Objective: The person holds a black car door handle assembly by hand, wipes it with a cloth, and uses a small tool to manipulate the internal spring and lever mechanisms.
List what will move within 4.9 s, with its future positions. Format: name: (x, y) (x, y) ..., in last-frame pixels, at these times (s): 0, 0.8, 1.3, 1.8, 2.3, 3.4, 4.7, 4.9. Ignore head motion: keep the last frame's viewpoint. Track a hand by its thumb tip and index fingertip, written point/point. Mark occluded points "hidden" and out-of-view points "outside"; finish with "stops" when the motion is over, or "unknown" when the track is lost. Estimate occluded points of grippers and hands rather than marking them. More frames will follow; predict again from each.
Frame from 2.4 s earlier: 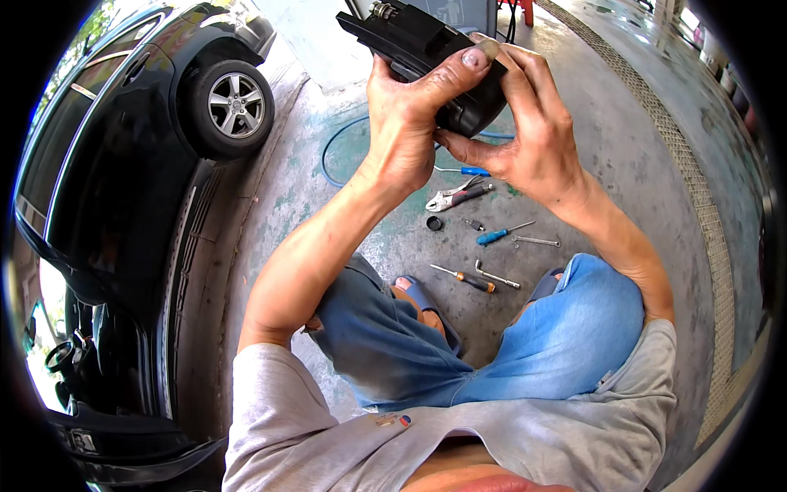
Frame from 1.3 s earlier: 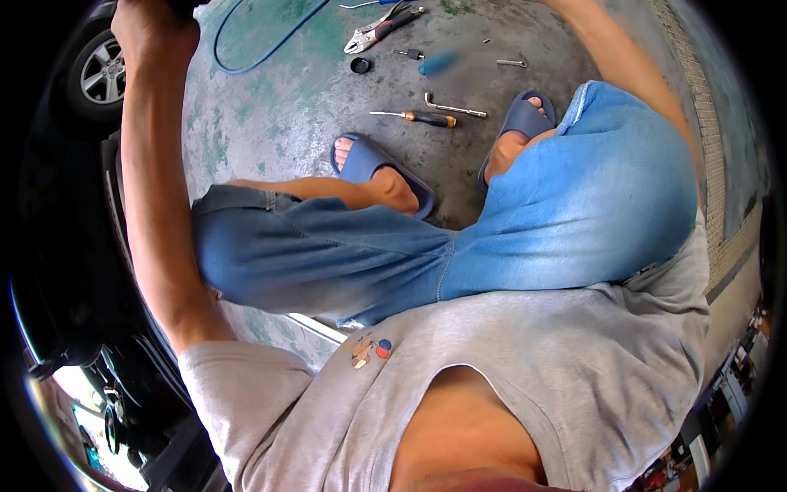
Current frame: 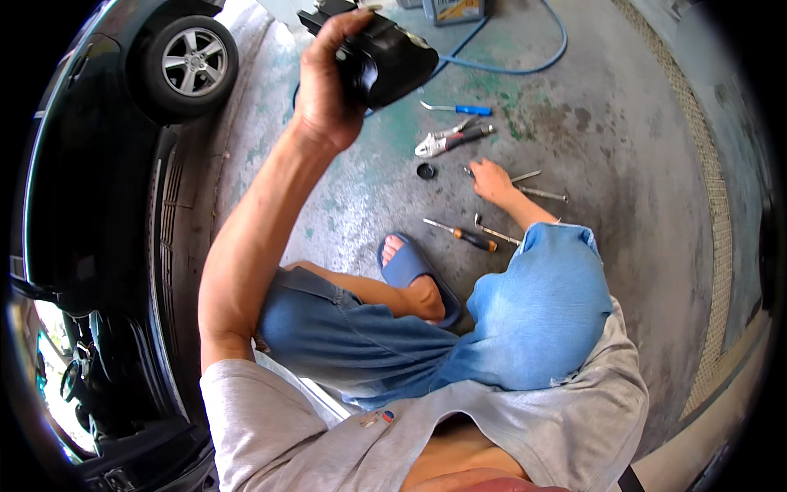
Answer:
black car door handle assembly: (379, 55) outside outside outside outside outside outside outside
left hand: (348, 17)/(370, 18) outside outside outside unknown

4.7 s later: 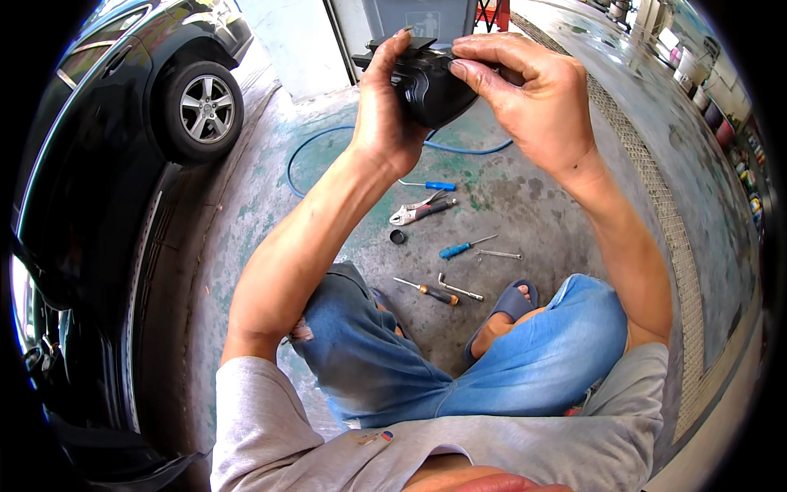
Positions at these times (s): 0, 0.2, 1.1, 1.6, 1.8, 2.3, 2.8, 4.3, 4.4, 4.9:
black car door handle assembly: (424, 81) (427, 83) (431, 86) (429, 87) (434, 87) (437, 87) (443, 91) (395, 61) (401, 59) (437, 68)
long metal bolt with black block: (460, 59) (463, 56) (464, 63) (463, 64) (463, 65) (467, 58) (470, 61) (455, 64) (457, 60) (483, 57)
left hand: (396, 36)/(431, 48) (397, 35)/(436, 47) (403, 38)/(435, 52) (401, 39)/(441, 53) (403, 40)/(445, 54) (404, 39)/(449, 52) (413, 42)/(453, 55) (396, 35)/(411, 34) (408, 37)/(421, 39) (474, 65)/(467, 52)
right hand: (462, 69)/(457, 46) (468, 66)/(464, 45) (467, 73)/(463, 53) (466, 73)/(462, 54) (465, 75)/(462, 55) (470, 67)/(467, 48) (464, 67)/(463, 47) (444, 78)/(453, 28) (442, 80)/(448, 30) (489, 59)/(474, 23)

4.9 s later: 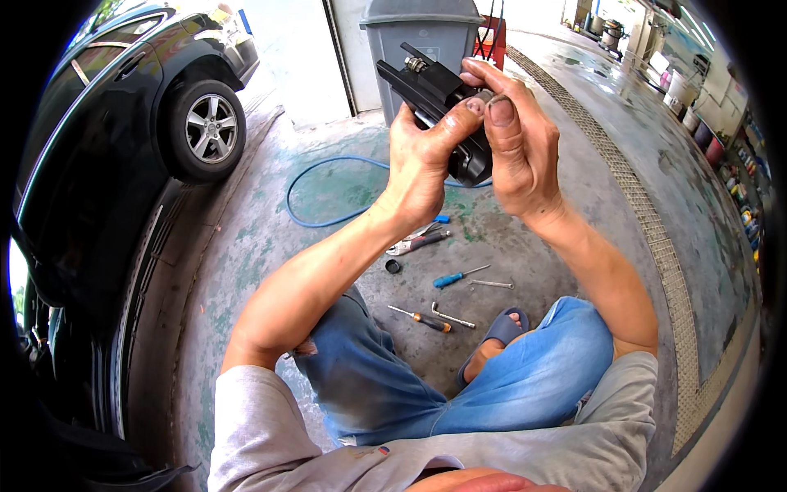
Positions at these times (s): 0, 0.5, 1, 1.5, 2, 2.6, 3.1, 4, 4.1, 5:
black car door handle assembly: (440, 108) (448, 123) (463, 125) (459, 131) (454, 123) (456, 123) (456, 125) (449, 130) (446, 130) (448, 119)
long metal bolt with black block: (481, 101) (478, 116) (502, 130) (500, 137) (502, 138) (507, 138) (509, 137) (486, 127) (485, 126) (491, 123)
left hand: (472, 107)/(467, 93) (455, 99)/(469, 102) (479, 110)/(477, 105) (478, 114)/(477, 111) (486, 119)/(469, 102) (493, 121)/(471, 102) (492, 126)/(463, 102) (466, 114)/(473, 116) (463, 113)/(469, 114) (465, 108)/(469, 106)
right hand: (486, 103)/(474, 69) (494, 83)/(461, 82) (561, 64)/(479, 89) (545, 58)/(473, 99) (552, 54)/(474, 87) (548, 66)/(475, 93) (549, 63)/(478, 93) (520, 62)/(473, 96) (522, 58)/(475, 94) (498, 142)/(503, 122)

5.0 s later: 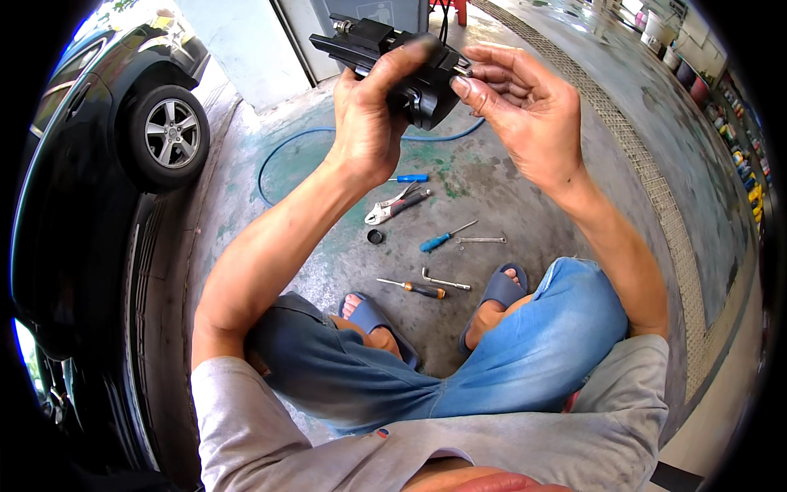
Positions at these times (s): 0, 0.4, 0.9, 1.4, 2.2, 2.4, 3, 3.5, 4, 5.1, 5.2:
black car door handle assembly: (396, 68) (381, 77) (370, 80) (378, 78) (377, 75) (373, 74) (373, 69) stops
long metal bolt with black block: (450, 64) (446, 90) (441, 105) (445, 106) (447, 97) (443, 94) (449, 97) (448, 94) stops
left hand: (414, 51)/(422, 50) (398, 69)/(402, 57) (403, 90)/(391, 62) (399, 83)/(393, 60) (396, 72)/(393, 55) (395, 72)/(395, 56) (398, 72)/(387, 52) (403, 73)/(392, 53) (407, 72)/(400, 59) (409, 70)/(394, 54) (408, 71)/(393, 56)
right hand: (463, 86)/(466, 61) (451, 113)/(458, 98) (451, 131)/(461, 121) (452, 135)/(466, 118) (459, 124)/(467, 107) (459, 119)/(460, 109) (460, 110)/(453, 119) (464, 100)/(453, 125) (470, 90)/(452, 122) (467, 104)/(460, 104) (467, 103)/(460, 104)

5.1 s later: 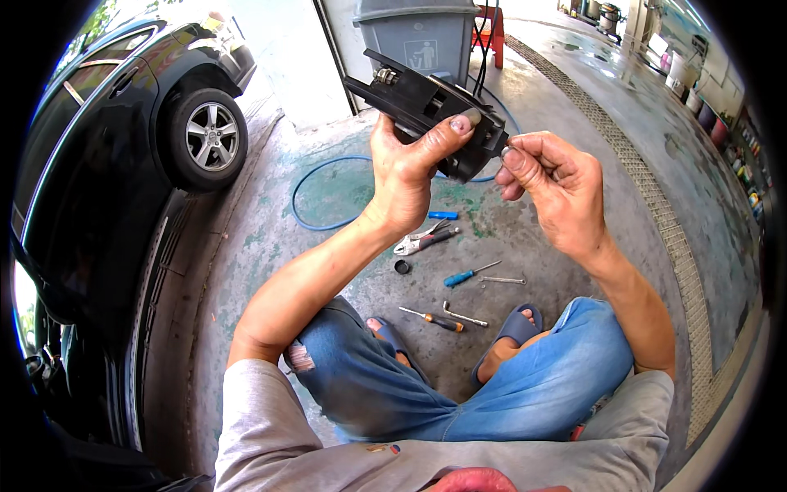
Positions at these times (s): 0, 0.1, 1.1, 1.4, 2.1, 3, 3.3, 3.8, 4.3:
left hand: (464, 122)/(449, 104) (463, 123)/(448, 105) (464, 121)/(449, 104) (467, 123)/(450, 105) (469, 119)/(457, 107) (456, 111)/(458, 104) (450, 107)/(461, 102) (465, 114)/(463, 103) (452, 106)/(465, 104)

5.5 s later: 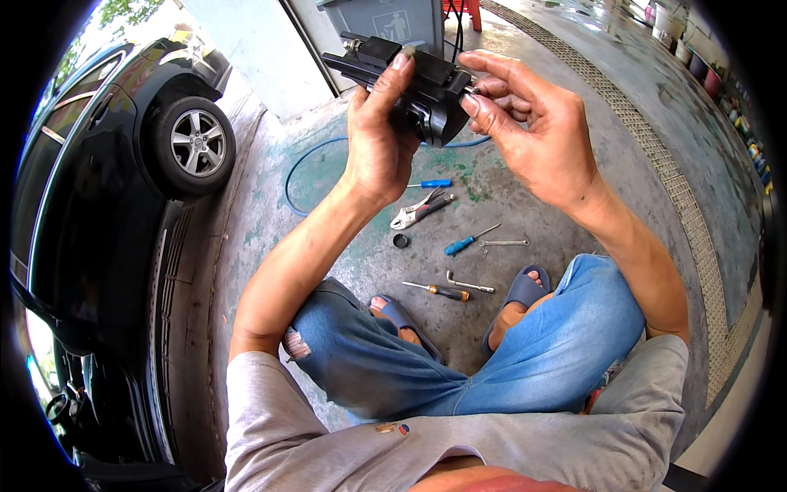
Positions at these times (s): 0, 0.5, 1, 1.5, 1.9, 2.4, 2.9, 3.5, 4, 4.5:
black car door handle assembly: (406, 86) (416, 73) (408, 66) (417, 62) (426, 67) (424, 68) (420, 68) (416, 72) stops
long metal bolt with black block: (456, 84) (477, 54) (473, 45) (490, 41) (496, 36) (492, 36) (494, 38) (496, 41) (496, 36) (498, 31)
left hand: (402, 62)/(422, 62) (413, 66)/(429, 56) (406, 61)/(426, 46) (405, 75)/(426, 47) (423, 89)/(423, 73) (421, 72)/(426, 72) (432, 87)/(423, 62) (453, 95)/(445, 72) (453, 99)/(446, 72) (452, 92)/(447, 70)
right hand: (468, 106)/(465, 70) (493, 72)/(481, 40) (448, 120)/(480, 23) (464, 111)/(496, 8) (468, 121)/(488, 9) (478, 106)/(488, 9) (480, 129)/(487, 15) (475, 130)/(488, 15) (477, 129)/(492, 11) (474, 119)/(506, 4)

